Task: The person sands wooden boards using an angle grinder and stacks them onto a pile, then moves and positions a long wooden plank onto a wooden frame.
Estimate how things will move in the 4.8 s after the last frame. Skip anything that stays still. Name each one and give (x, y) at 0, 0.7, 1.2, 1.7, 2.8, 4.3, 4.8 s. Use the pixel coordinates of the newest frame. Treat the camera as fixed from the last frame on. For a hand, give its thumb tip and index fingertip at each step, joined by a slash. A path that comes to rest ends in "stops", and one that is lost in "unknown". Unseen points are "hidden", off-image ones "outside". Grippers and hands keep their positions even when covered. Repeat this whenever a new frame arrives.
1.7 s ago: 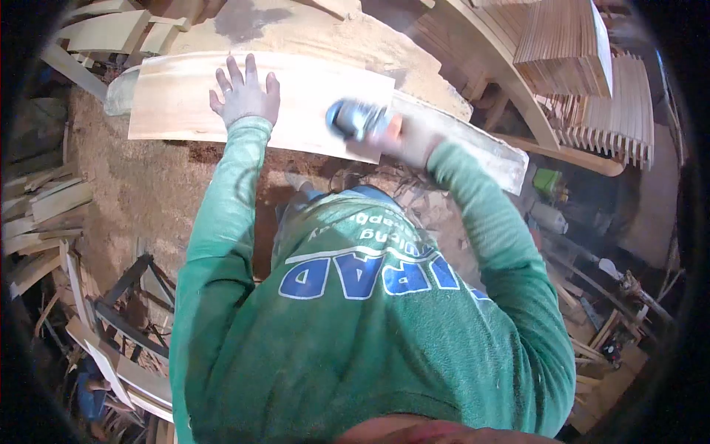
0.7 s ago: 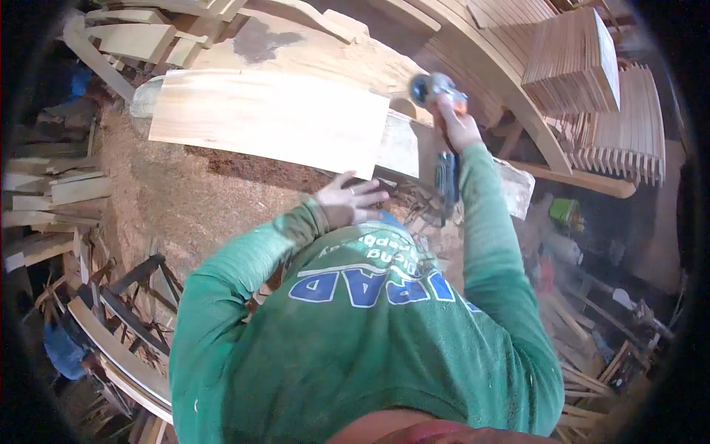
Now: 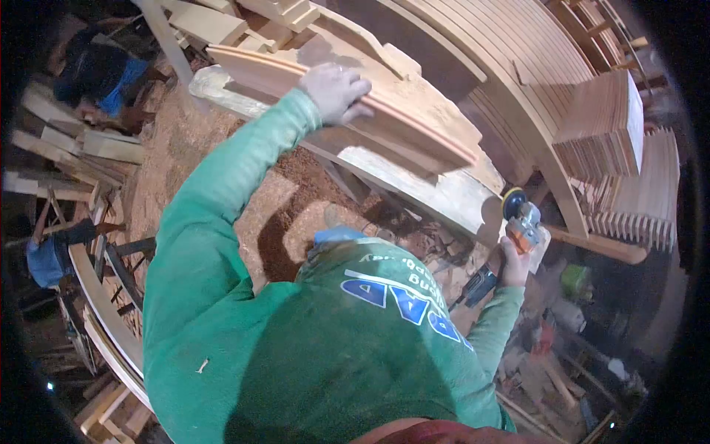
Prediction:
orange and black angle grinder: (517, 242) (456, 223) (472, 155) (468, 165) (451, 198) (452, 196) (517, 202)
pair of wide pale wooden boards: (338, 111) (348, 138) (341, 136) (339, 136) (348, 136) (352, 135) (361, 133)
left hand: (369, 111)/(360, 90) (383, 118)/(377, 104) (377, 116)/(374, 102) (377, 117)/(374, 103) (380, 117)/(375, 103) (395, 112)/(381, 112) (400, 118)/(374, 105)
right hand: (506, 239)/(511, 226) (440, 228)/(444, 217) (452, 158)/(460, 163) (451, 174)/(455, 174) (434, 208)/(438, 195) (435, 207)/(439, 186) (505, 192)/(502, 195)

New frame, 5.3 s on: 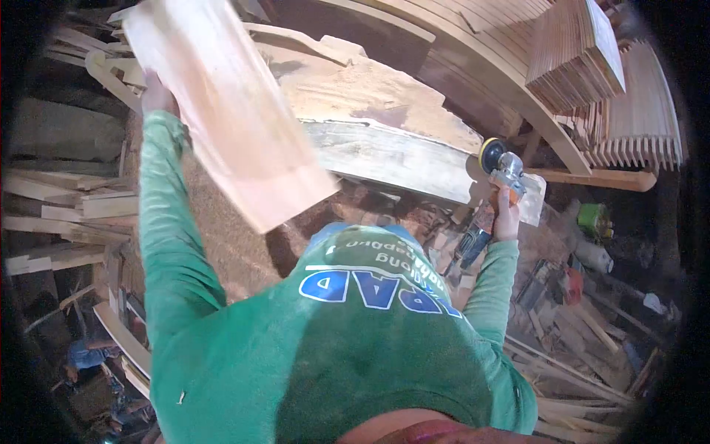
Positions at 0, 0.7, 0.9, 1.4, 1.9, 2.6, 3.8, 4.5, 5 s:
orange and black angle grinder: (506, 195) (436, 190) (409, 188) (412, 176) (405, 184) (413, 122) (401, 159) (376, 149) (414, 200)
pair of wide pale wooden boards: (227, 109) (290, 150) (284, 146) (285, 147) (286, 148) (282, 149) (280, 149) (288, 148) (287, 149)
left hand: (144, 71)/(168, 68) (235, 157)/(242, 175) (255, 159)/(254, 164) (255, 158)/(255, 164) (254, 156)/(259, 170) (258, 157)/(258, 167) (267, 169)/(272, 191) (283, 140)/(274, 121) (284, 142)/(276, 122)
right hand: (502, 187)/(491, 188) (419, 202)/(420, 189) (391, 207)/(404, 193) (399, 191)/(402, 179) (391, 206)/(401, 193) (395, 138)/(411, 133) (377, 170)/(390, 158) (351, 164)/(375, 161) (397, 221)/(408, 199)

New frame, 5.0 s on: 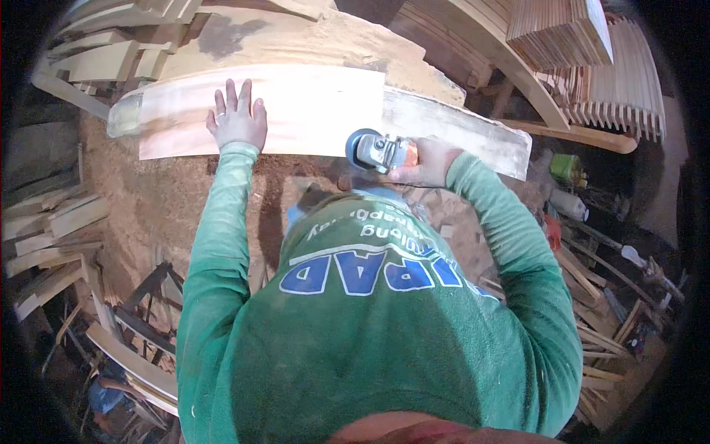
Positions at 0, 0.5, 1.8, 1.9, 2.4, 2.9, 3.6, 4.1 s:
orange and black angle grinder: (407, 155) (441, 75) (430, 154) (425, 149) (430, 114) (426, 124) (428, 80) (442, 87)
pair of wide pale wooden boards: (262, 111) (266, 110) (293, 101) (291, 102) (289, 104) (287, 105) (290, 104) (295, 101)
left hand: (259, 104)/(247, 82) (294, 141)/(325, 117) (337, 65)/(312, 56) stops
right hand: (392, 178)/(399, 155) (419, 75)/(430, 79) (413, 166)/(414, 153) (407, 161)/(411, 152) (409, 126)/(415, 117) (406, 138)/(408, 127) (408, 90)/(418, 93) (422, 96)/(431, 97)

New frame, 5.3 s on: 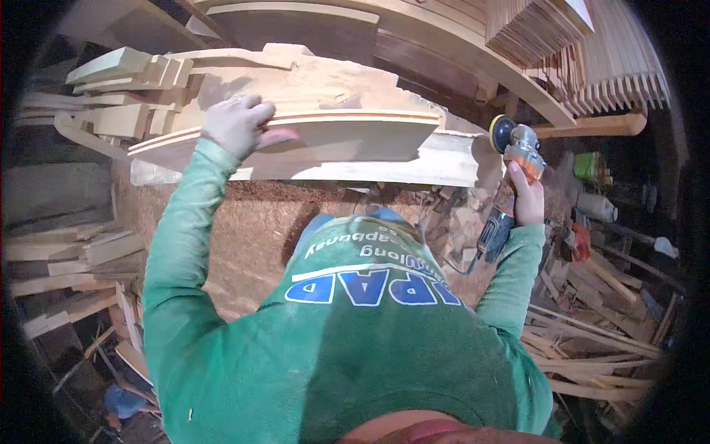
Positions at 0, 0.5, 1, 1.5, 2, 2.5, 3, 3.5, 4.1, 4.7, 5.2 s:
orange and black angle grinder: (524, 173) (537, 174) (543, 227) (510, 341) hidden (460, 418) (590, 277) (625, 228) (636, 207) (624, 240) (581, 287)
pair of wide pale wooden boards: (291, 138) (313, 147) (382, 173) (390, 190) (473, 216) (418, 193) (408, 176) (422, 162) (412, 153) (444, 143) (445, 132)
left hand: (291, 138)/(258, 122) (222, 166)/(205, 152) (218, 206)/(206, 172) (237, 220)/(218, 184) (250, 241)/(248, 202) (228, 224)/(218, 181) (220, 209)/(206, 168) (214, 202)/(199, 169) (206, 201)/(191, 172) (189, 190)/(172, 154) (469, 86)/(412, 76)
right hand: (513, 166)/(508, 164) (523, 176)/(514, 162) (519, 264)/(511, 212) (442, 396)/(462, 289) unknown

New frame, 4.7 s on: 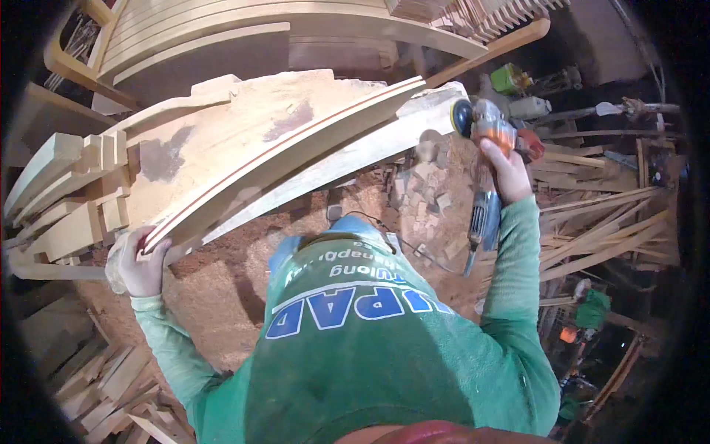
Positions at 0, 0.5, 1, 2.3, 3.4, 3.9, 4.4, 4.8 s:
orange and black angle grinder: (495, 142) (477, 200) (487, 187) (267, 226) (163, 268) (204, 245) (315, 186) (388, 150)
pair of wide pale wooden boards: (284, 155) (281, 147) (303, 185) (265, 173) (257, 177) (255, 186) (269, 177) (270, 173)
left hand: (164, 242)/(150, 228) (281, 113)/(252, 124) (321, 235)/(315, 195) (174, 243)/(161, 225) (163, 241)/(159, 228) stops
right hand: (486, 144)/(481, 143) (472, 201)/(467, 199) (480, 187)/(478, 180) (253, 248)/(259, 208) (158, 294)/(172, 256) (197, 269)/(199, 222) (292, 210)/(306, 172) (365, 164)/(377, 140)

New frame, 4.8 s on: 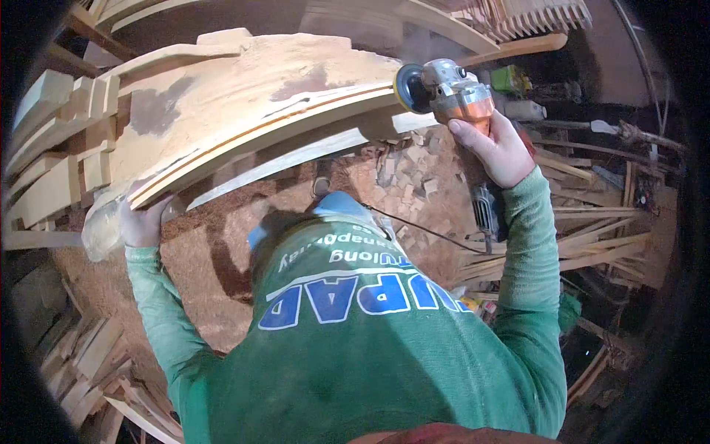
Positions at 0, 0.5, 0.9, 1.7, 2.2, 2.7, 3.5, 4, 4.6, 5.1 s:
orange and black angle grinder: (472, 117) (509, 107) (515, 118) (180, 214) (309, 167) (495, 172) (508, 104) (481, 108) (462, 123) (430, 101)
pair of wide pale wooden boards: (291, 129) (295, 125) (294, 127) (287, 115) (277, 123) (292, 123) (393, 99) (344, 101) (325, 94) (279, 51)
left hand: (165, 197)/(154, 183) (162, 198)/(153, 187) (165, 197)/(149, 186) (165, 193)/(157, 177) (167, 196)/(152, 178) (248, 177)/(230, 136) (503, 164)/(492, 143) (350, 116)/(329, 97) (333, 106)/(291, 94) (250, 88)/(200, 97)
right hand: (455, 124)/(455, 107) (496, 110)/(492, 104) (508, 118)/(500, 114) (176, 256)/(182, 200) (289, 204)/(302, 170) (494, 172)/(481, 153) (503, 106)/(489, 100) (492, 114)/(475, 105) (450, 133)/(463, 119) (442, 107)/(428, 93)

